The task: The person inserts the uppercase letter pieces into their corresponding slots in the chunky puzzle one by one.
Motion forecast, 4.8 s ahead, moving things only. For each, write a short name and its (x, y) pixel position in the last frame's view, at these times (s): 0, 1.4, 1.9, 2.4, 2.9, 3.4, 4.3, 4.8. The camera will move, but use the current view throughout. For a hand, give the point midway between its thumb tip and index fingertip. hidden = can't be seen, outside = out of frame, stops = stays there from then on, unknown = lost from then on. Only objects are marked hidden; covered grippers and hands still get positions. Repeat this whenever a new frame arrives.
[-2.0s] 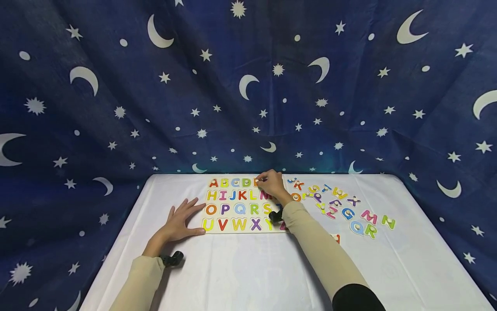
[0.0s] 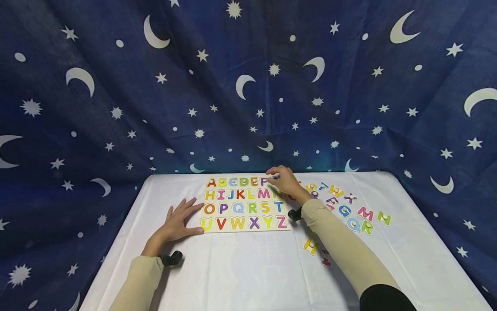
purple letter F piece: (333, 201) (333, 201) (331, 202) (331, 201) (330, 201) (328, 199) (294, 183) (275, 180)
right hand: (269, 177) (338, 197) (336, 202) (336, 203) (336, 202) (334, 199) (297, 184) (277, 179)

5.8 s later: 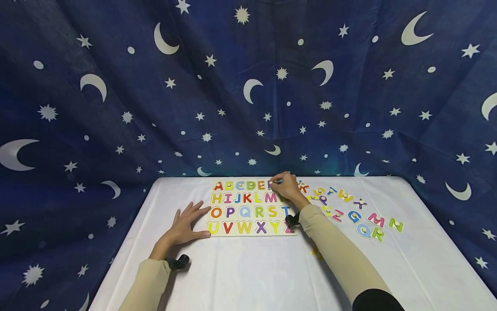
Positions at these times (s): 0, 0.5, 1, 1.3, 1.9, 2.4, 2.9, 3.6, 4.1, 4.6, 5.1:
blue letter G piece: (354, 217) (354, 217) (354, 217) (354, 217) (354, 217) (354, 217) (354, 217) (354, 217) (354, 216) (354, 215) (340, 204)
right hand: (273, 184) (272, 185) (272, 185) (272, 183) (289, 183) (318, 190) (350, 201) (357, 218) (357, 217) (358, 216) (345, 205)

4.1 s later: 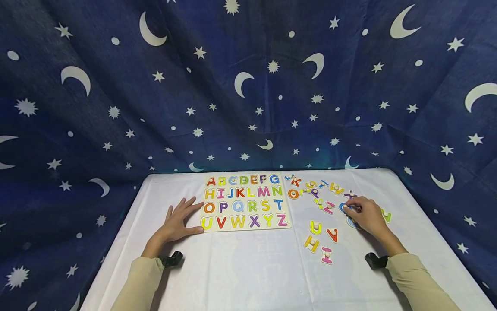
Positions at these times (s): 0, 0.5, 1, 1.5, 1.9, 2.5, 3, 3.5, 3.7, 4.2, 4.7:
blue letter G piece: (345, 208) (344, 208) (331, 197) (303, 184) (286, 177) (274, 178) stops
right hand: (348, 209) (348, 208) (336, 197) (306, 185) (288, 178) (278, 176) (276, 178) (275, 179) (276, 179) (276, 178) (288, 177)

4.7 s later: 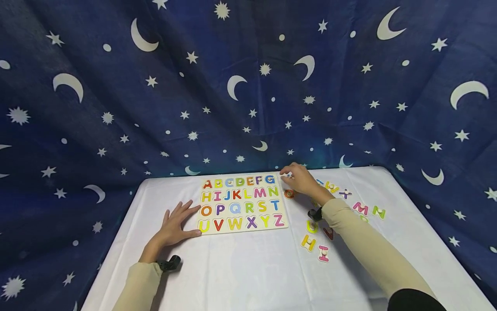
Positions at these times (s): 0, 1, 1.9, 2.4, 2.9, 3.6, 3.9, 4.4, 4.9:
yellow-orange letter H piece: (308, 243) (308, 243) (308, 243) (308, 243) (308, 243) (308, 243) (307, 241) (307, 241) (296, 223)
right hand: (283, 177) (327, 179) (356, 182) (364, 190) (355, 200) (312, 239) (311, 244) (311, 244) (300, 225)

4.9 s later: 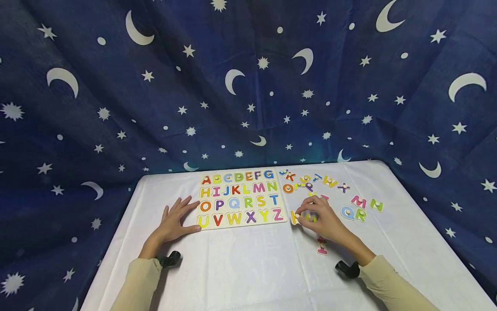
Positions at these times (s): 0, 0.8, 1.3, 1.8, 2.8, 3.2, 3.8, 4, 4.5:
yellow-orange letter H piece: (295, 218) (243, 186) (218, 184) (206, 190) stops
right hand: (299, 219) (247, 188) (221, 187) (210, 191) (205, 192) (205, 192) (215, 188) (228, 188) (262, 197)

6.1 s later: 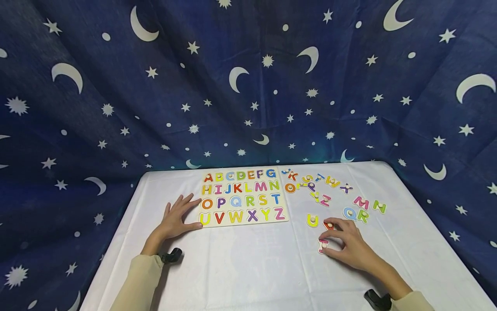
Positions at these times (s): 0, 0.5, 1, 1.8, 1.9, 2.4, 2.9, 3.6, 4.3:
pink letter I piece: (323, 245) (323, 245) (323, 246) (288, 199) (280, 194) (249, 179) (227, 184) (217, 188) (217, 189)
right hand: (323, 248) (324, 248) (326, 247) (291, 201) (284, 196) (250, 182) (228, 185) (218, 190) (218, 189)

